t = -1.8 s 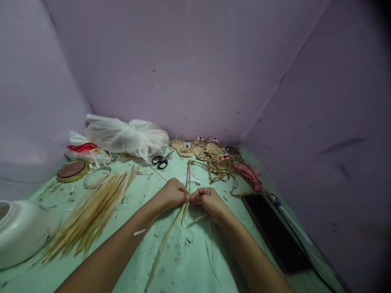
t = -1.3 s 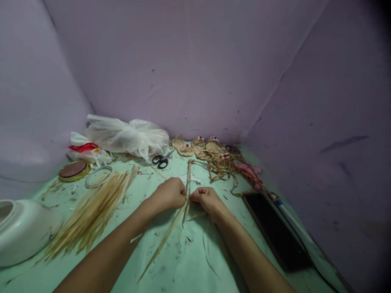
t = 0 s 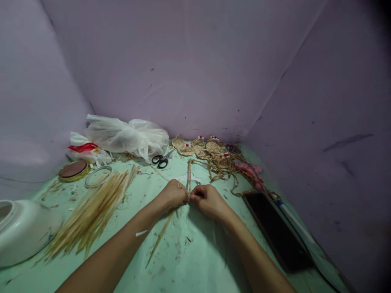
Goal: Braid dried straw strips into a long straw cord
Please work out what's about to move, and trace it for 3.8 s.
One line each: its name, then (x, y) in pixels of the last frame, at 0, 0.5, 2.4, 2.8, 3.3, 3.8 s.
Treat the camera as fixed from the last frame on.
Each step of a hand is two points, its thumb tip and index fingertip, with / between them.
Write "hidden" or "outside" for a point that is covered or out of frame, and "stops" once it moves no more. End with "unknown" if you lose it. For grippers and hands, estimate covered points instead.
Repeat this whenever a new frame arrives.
left hand: (186, 200)/(188, 202) (188, 197)/(187, 202) (190, 198)/(190, 197) (196, 201)/(194, 207) (191, 203)/(192, 207) (194, 202)/(193, 204)
right hand: (193, 200)/(193, 203) (190, 196)/(194, 198) (192, 201)/(194, 202) (192, 202)/(194, 204) (199, 208)/(198, 209) (200, 201)/(200, 199)

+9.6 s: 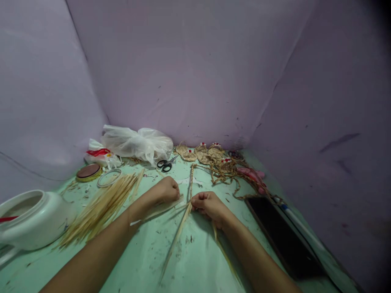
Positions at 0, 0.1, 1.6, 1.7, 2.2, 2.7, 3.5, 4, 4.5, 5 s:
single dried straw strip: (158, 212) (160, 213) (162, 240) (170, 243) (160, 229) (195, 239) (202, 239) (215, 235) (214, 240) hidden
left hand: (179, 200)/(180, 200) (178, 200)/(181, 201) (190, 205)/(186, 210) (189, 205)/(187, 210) (190, 202)/(185, 201) (200, 201)/(189, 203) (196, 202)/(189, 204) (191, 204)/(191, 207) (192, 202)/(189, 204) (190, 205)/(189, 209)

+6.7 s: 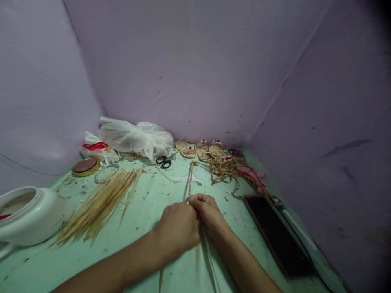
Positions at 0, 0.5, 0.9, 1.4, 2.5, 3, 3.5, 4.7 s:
braided straw cord with loose ends: (189, 191) (190, 196) (192, 198) (190, 200) (189, 196) (189, 198) (190, 200) (184, 196)
left hand: (195, 219)/(194, 220) (190, 207)/(188, 212) (189, 209)/(186, 212) (189, 211)/(187, 211) unknown
right hand: (191, 205)/(192, 206) (189, 206)/(192, 210) (196, 209)/(195, 212) (187, 221)/(188, 220) (187, 211)/(189, 210) (186, 213)/(190, 208) (193, 222)/(191, 223) (184, 205)/(188, 211)

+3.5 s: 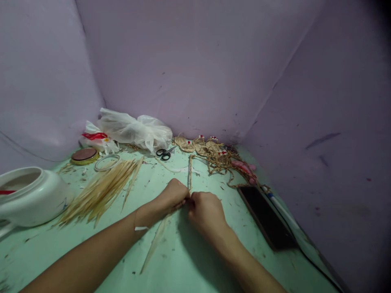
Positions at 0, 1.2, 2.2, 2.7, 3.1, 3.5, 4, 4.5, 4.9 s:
left hand: (188, 199)/(186, 199) (185, 196)/(183, 197) (192, 213)/(190, 212) (187, 198)/(186, 202) (185, 198)/(182, 200) (186, 196)/(183, 198) (182, 200)/(180, 207) (192, 213)/(191, 215) (188, 197)/(188, 202)
right hand: (193, 205)/(190, 207) (185, 189)/(188, 194) (189, 196)/(191, 195) (187, 198)/(189, 195) (193, 207)/(190, 207) (191, 191)/(190, 198) (188, 200)/(191, 203) (188, 196)/(190, 198) (187, 199)/(189, 196)

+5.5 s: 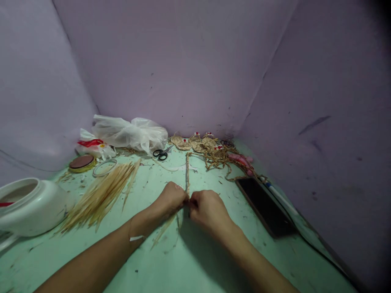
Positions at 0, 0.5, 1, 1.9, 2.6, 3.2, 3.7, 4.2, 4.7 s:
left hand: (187, 200)/(183, 200) (184, 199)/(183, 201) (181, 204)/(180, 208) (184, 203)/(182, 206) (184, 202)/(183, 203) (182, 210)/(182, 214) unknown
right hand: (193, 205)/(191, 207) (190, 189)/(188, 195) (185, 198)/(188, 201) (189, 201)/(188, 203) (190, 192)/(191, 198) (187, 202)/(188, 204) (183, 201)/(187, 201) (181, 203)/(185, 202) (190, 210)/(189, 216)

